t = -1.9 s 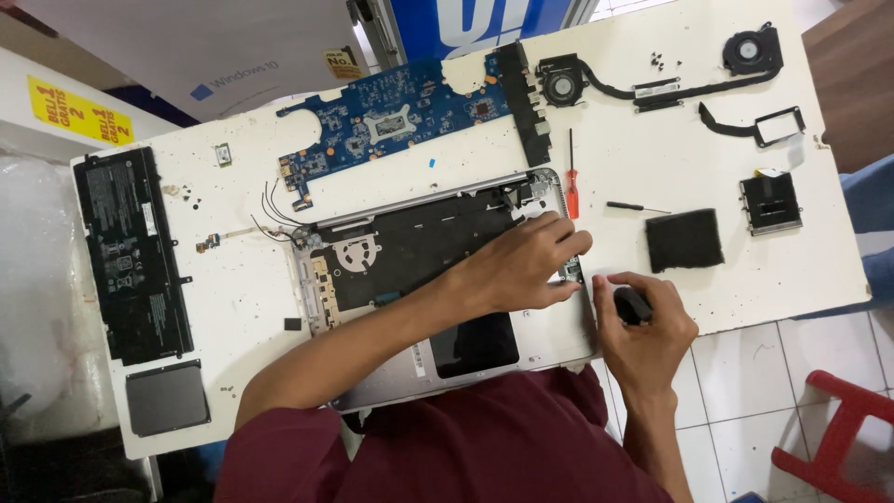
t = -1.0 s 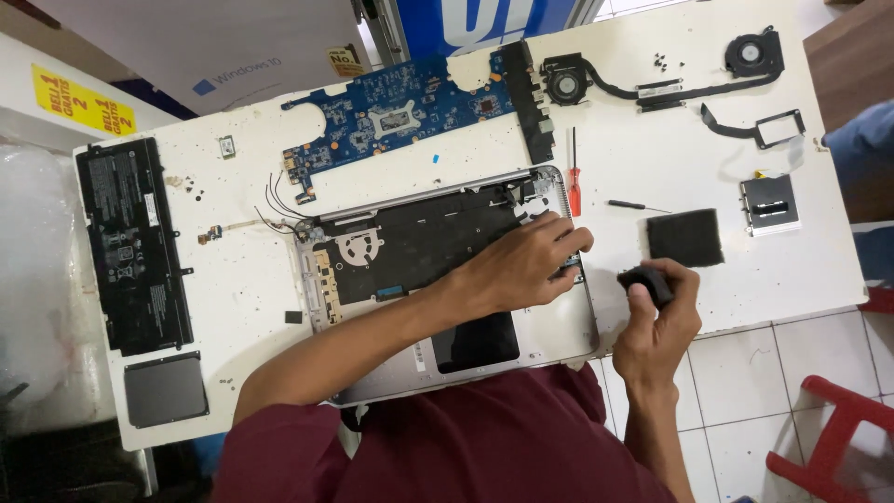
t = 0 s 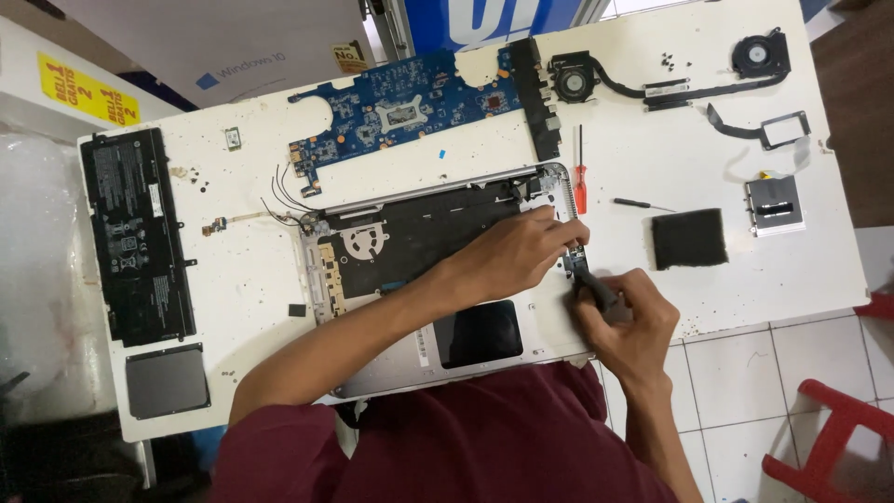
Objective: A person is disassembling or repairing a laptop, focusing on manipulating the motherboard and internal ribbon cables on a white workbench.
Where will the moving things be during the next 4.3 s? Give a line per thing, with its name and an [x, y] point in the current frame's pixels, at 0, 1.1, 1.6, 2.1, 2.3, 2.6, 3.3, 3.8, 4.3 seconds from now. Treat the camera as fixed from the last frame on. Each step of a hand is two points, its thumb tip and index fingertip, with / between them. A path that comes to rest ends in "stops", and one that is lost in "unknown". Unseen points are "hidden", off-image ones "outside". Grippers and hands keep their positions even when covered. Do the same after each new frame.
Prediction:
black foam sponge: [599, 292] [688, 258] [700, 220] [527, 233] [534, 219] [551, 206] [572, 181] [565, 176] [571, 155]
left hand: [562, 250]/[579, 242] [552, 231]/[574, 223] [433, 188]/[450, 198] [380, 173]/[401, 190] [381, 174]/[403, 190] [367, 167]/[392, 182] [371, 173]/[395, 187] [373, 176]/[395, 188] [367, 175]/[389, 185]
right hand: [584, 290]/[592, 290] [675, 258]/[685, 262] [695, 223]/[693, 215] [525, 245]/[515, 225] [532, 231]/[526, 215] [543, 219]/[544, 199] [570, 196]/[576, 177] [556, 192]/[570, 175] [564, 164]/[569, 151]

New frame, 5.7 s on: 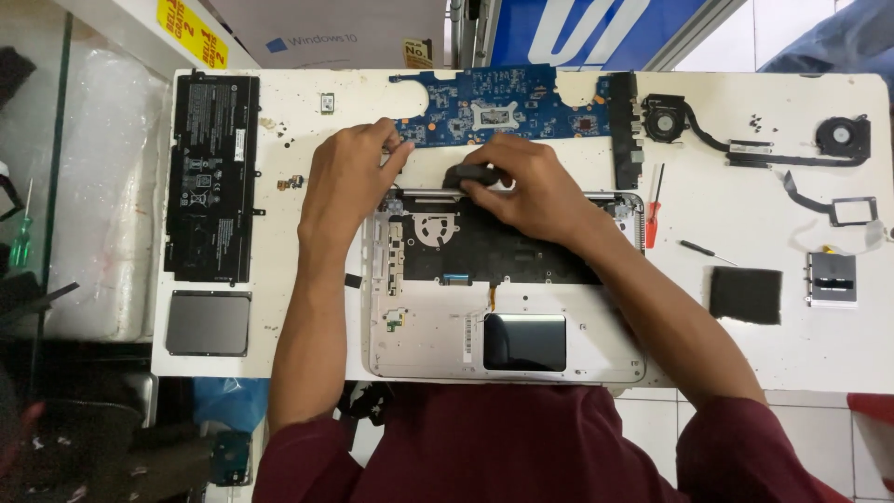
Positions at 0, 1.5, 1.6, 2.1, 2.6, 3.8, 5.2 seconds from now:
black foam sponge: [472, 175] [374, 272] [386, 308] [371, 387] [425, 329] [536, 202] [537, 209]
left hand: [410, 148]/[393, 155] [389, 148]/[379, 159] [389, 148]/[377, 160] [390, 147]/[381, 159] [395, 130]/[387, 140] [519, 195]/[529, 177] [521, 200]/[521, 204]
right hand: [465, 184]/[461, 168] [379, 267]/[372, 264] [382, 309]/[379, 312] [377, 383]/[377, 383] [435, 324]/[423, 324] [551, 186]/[536, 196] [553, 190]/[541, 204]

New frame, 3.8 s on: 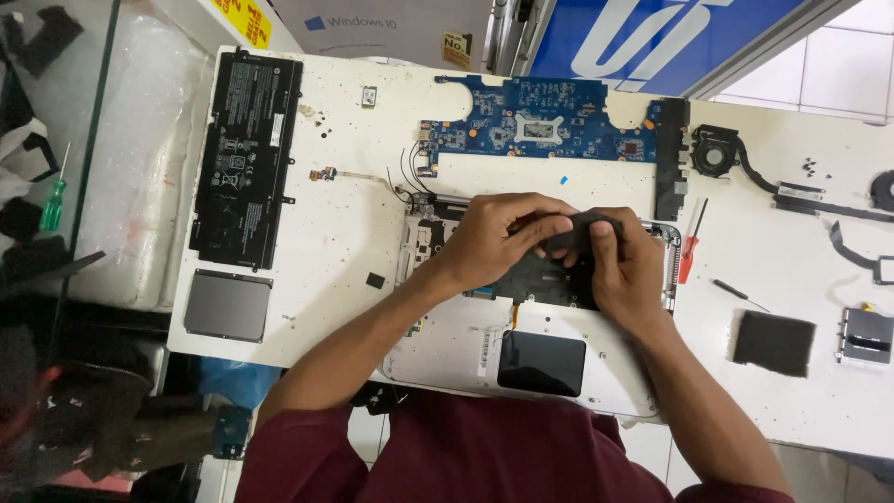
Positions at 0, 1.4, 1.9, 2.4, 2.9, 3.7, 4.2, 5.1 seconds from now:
black foam sponge: [580, 232] [579, 239] [603, 228] [591, 221] [604, 224] stops
left hand: [564, 225]/[576, 207] [567, 231]/[564, 233] [568, 237]/[565, 236] [573, 228]/[561, 223] [574, 230]/[563, 230] [580, 233]/[574, 232] stops
right hand: [598, 218]/[579, 224] [599, 221]/[581, 232] [648, 203]/[618, 209] [582, 220]/[584, 209] [637, 204]/[613, 192] [638, 200]/[612, 188] [619, 208]/[597, 205] [605, 226]/[598, 204]

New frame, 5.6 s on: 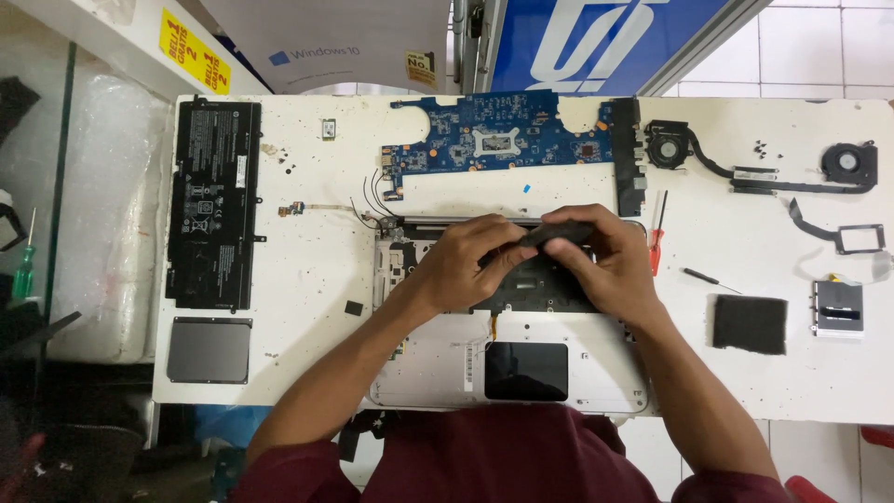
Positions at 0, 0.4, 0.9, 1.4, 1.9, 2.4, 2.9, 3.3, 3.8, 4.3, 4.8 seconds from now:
black foam sponge: [556, 236] [559, 246] [557, 253] [539, 261] [544, 258] [542, 259] [541, 259] [538, 259] [542, 260] [545, 241] [557, 239]
small circuit board with white ribbon cable: [309, 207] [309, 207] [309, 207] [318, 208] [311, 206] [313, 207] [311, 202] [312, 205] [311, 152] [456, 193] [531, 249]
left hand: [532, 249]/[529, 247] [531, 248]/[528, 246] [291, 121]/[287, 126] [298, 205]/[309, 205] [292, 201]/[301, 206] [302, 203]/[311, 208] [294, 203]/[305, 205] [296, 204]/[305, 207] [308, 154]/[296, 154] [453, 218]/[450, 197] [518, 259]/[519, 243]
right hand: [548, 243]/[547, 218] [597, 215]/[540, 227] [590, 215]/[552, 231] [567, 221]/[536, 239] [575, 217]/[539, 236] [575, 217]/[539, 236] [566, 216]/[535, 234] [570, 220]/[539, 237] [568, 223]/[539, 234] [542, 243]/[543, 220] [540, 241]/[547, 228]

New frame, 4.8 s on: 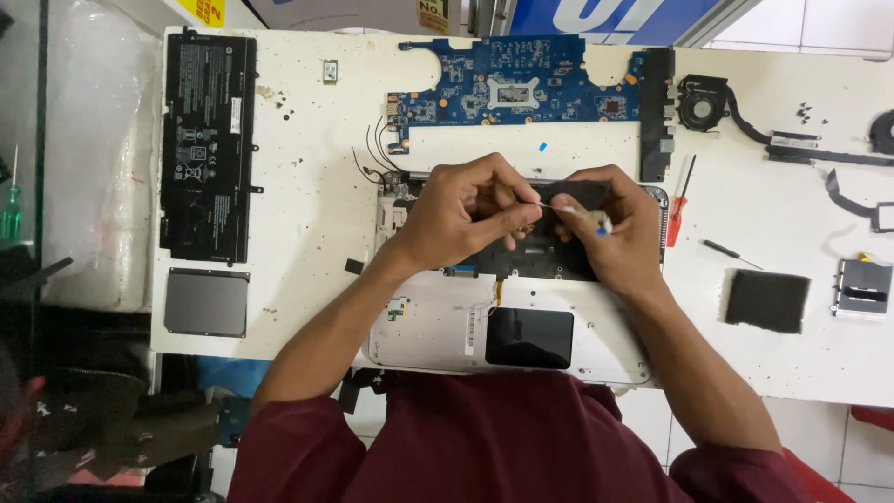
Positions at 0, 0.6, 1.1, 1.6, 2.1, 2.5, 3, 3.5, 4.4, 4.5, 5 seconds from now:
black foam sponge: [576, 198] [583, 214] [586, 212] [590, 209] [578, 217] [587, 209] [570, 220] [583, 216] [570, 227] [593, 214] [587, 223]
small circuit board with white ribbon cable: [548, 207] [539, 189] [554, 182] [558, 183] [557, 187] [540, 184] [539, 188] [538, 192] [541, 200] stops
left hand: [533, 217]/[535, 200] [537, 213]/[532, 198] [538, 216]/[545, 177] [545, 232]/[545, 196] [538, 232]/[555, 187] [535, 228]/[551, 184] [535, 226]/[550, 189] [537, 227]/[546, 202] [537, 239]/[545, 211] [537, 237]/[544, 210] [533, 244]/[542, 212]
right hand: [557, 201]/[565, 187] [554, 220]/[565, 202] [560, 212]/[571, 194] [565, 204]/[574, 199] [551, 217]/[561, 209] [562, 199]/[573, 197] [539, 220]/[554, 214] [556, 206]/[572, 203] [545, 225]/[564, 218] [571, 203]/[585, 203] [565, 220]/[578, 217]

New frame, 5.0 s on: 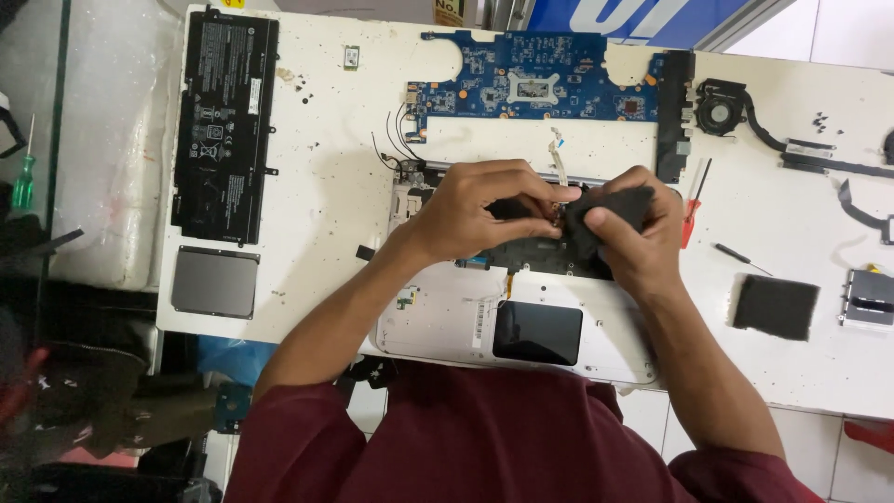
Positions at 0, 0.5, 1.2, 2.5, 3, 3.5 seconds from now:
black foam sponge: [608, 215] [606, 208] [629, 198] [603, 230] [580, 231] [595, 221]
right hand: [587, 210]/[599, 209] [583, 202]/[592, 202] [610, 185]/[621, 190] [577, 217]/[585, 209] [564, 225]/[568, 220] [592, 220]/[591, 206]

